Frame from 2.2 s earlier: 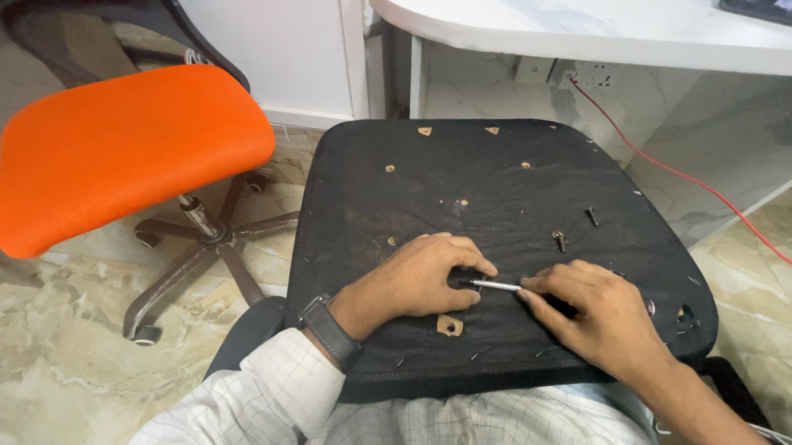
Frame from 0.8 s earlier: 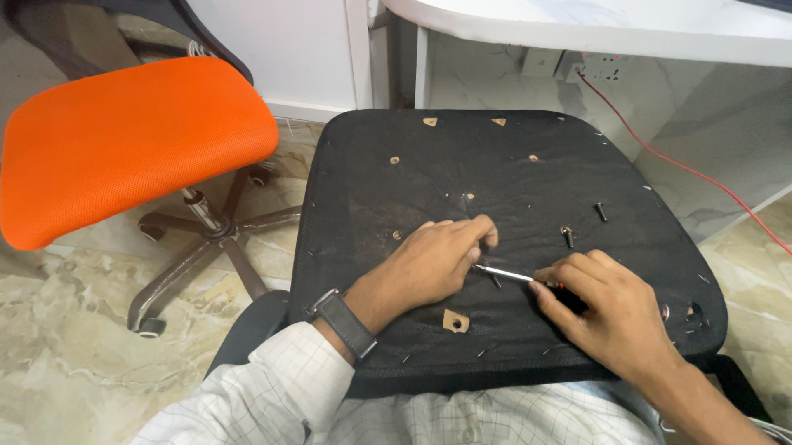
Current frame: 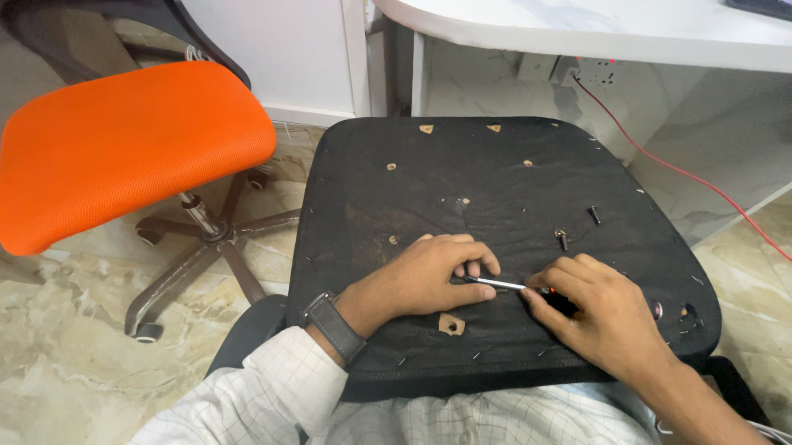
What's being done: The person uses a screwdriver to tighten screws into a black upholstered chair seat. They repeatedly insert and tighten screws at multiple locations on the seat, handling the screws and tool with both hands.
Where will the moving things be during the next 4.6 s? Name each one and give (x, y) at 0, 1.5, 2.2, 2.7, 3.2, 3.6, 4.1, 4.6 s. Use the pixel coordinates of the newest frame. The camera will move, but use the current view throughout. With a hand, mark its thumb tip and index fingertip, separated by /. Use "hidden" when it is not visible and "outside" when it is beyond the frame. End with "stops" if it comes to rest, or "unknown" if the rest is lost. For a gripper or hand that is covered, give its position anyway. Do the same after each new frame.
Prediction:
left hand: (492, 301)/(492, 279) (508, 324)/(514, 286) (507, 315)/(499, 290) (492, 311)/(492, 283) stops

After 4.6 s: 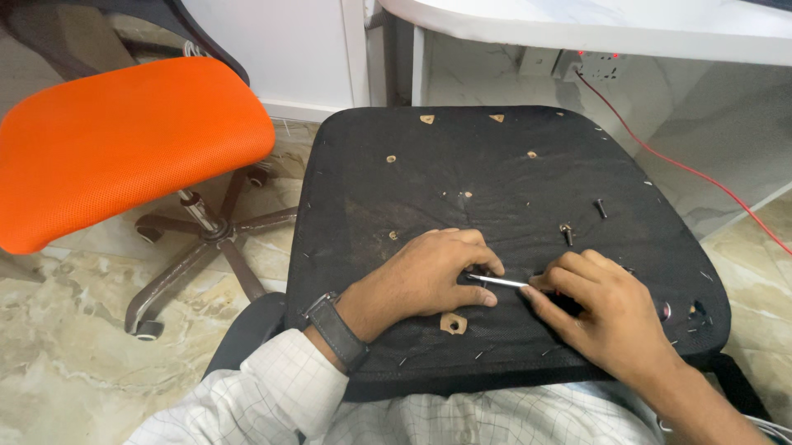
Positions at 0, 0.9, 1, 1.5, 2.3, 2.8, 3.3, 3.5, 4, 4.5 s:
right hand: (532, 298)/(542, 290) (525, 305)/(535, 294) (526, 300)/(537, 292) (526, 297)/(538, 289) (524, 299)/(535, 291) (524, 304)/(531, 291) (528, 305)/(534, 292) (532, 297)/(527, 281) (533, 297)/(528, 281) (531, 300)/(522, 285)

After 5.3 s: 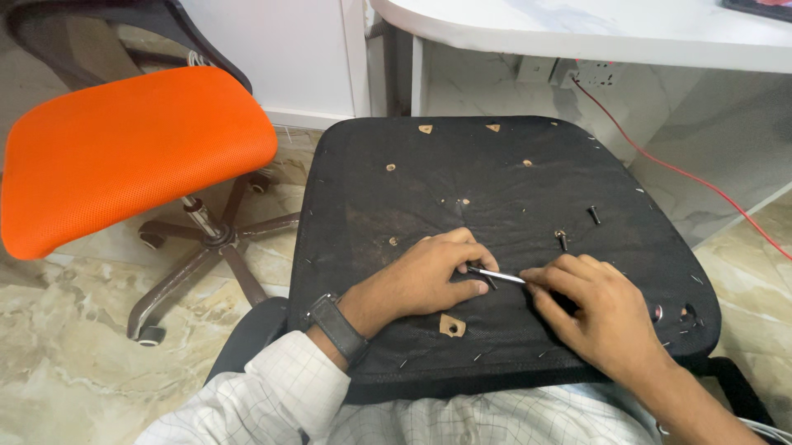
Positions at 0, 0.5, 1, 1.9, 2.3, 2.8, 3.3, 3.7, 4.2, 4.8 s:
screwdriver with silver shaft and black handle: (552, 288) (548, 300) (547, 296) (527, 302) (609, 245) (600, 251) (526, 317) (531, 303) (527, 310) (536, 305)
black screw: (491, 282) (493, 301) (488, 283) hidden hidden hidden (592, 251) stops
black screw: hidden hidden hidden (419, 270) (446, 294) (454, 299) (464, 304) (469, 306) (472, 301) (469, 294)
left hand: (487, 293)/(493, 276) (493, 323)/(498, 297) (493, 300)/(496, 277) (411, 272)/(416, 260) (433, 303)/(446, 285) (453, 324)/(463, 295) (466, 325)/(477, 310) (464, 327)/(477, 302) (467, 324)/(477, 301) (464, 315)/(475, 294)
right hand: (535, 295)/(530, 277) (529, 307)/(524, 292) (525, 304)/(526, 289) (491, 294)/(496, 278) (583, 236)/(599, 235) (556, 237)/(582, 218) (508, 333)/(502, 308) (518, 314)/(506, 291) (516, 325)/(501, 303) (516, 316)/(514, 302)

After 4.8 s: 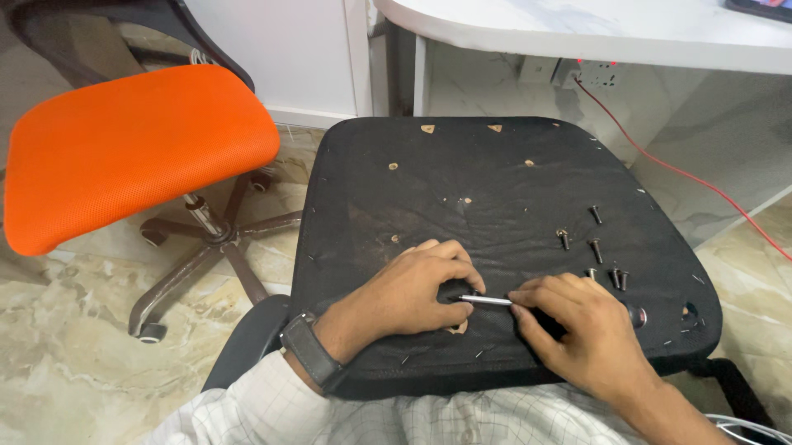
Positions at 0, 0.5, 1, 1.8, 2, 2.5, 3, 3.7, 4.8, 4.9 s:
right hand: (518, 317)/(516, 302) (521, 316)/(522, 305) (521, 318)/(520, 308) (523, 313)/(528, 302) (518, 312)/(511, 286) (523, 313)/(514, 294) stops

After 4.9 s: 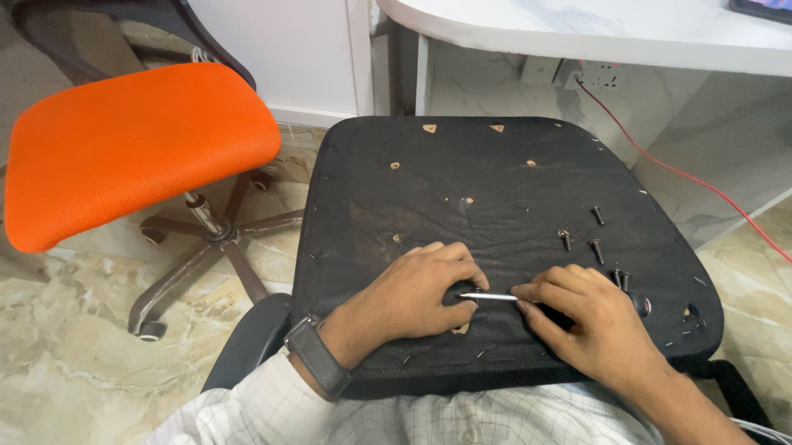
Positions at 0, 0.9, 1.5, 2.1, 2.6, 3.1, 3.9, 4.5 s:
left hand: (470, 320)/(480, 292) (478, 311)/(476, 289) (477, 309)/(476, 287) stops

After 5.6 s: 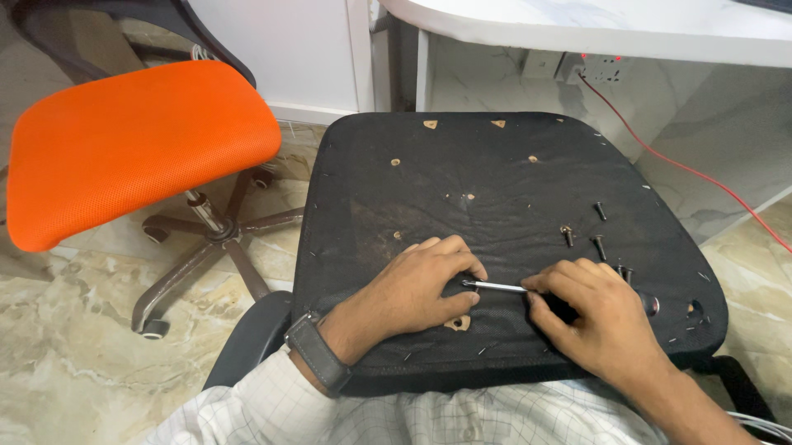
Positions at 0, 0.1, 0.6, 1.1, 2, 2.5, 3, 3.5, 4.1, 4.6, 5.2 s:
screwdriver with silver shaft and black handle: (548, 292) (548, 295) (549, 292) (547, 295) (547, 293) (547, 293) (644, 266) (658, 267) (593, 281) (599, 292) (597, 294)
black screw: (476, 286) (478, 284) (477, 285) (480, 285) (478, 284) (478, 284) (484, 290) (509, 262) (508, 250) (502, 260) (485, 254)
left hand: (478, 303)/(479, 281) (478, 304)/(479, 281) (477, 302)/(479, 282) (477, 302)/(479, 280) (475, 303)/(478, 280) (478, 303)/(480, 279) (483, 310)/(487, 288) (519, 281)/(510, 270) (512, 259)/(505, 249) (507, 269)/(505, 261) (486, 256)/(483, 253)
right hand: (532, 304)/(530, 291) (531, 306)/(529, 293) (532, 303)/(530, 289) (531, 306)/(528, 296) (529, 302)/(528, 291) (527, 302)/(530, 288) (609, 247)/(615, 246) (620, 255)/(624, 251) (558, 285)/(549, 269) (558, 294)/(552, 281) (554, 284)/(548, 282)

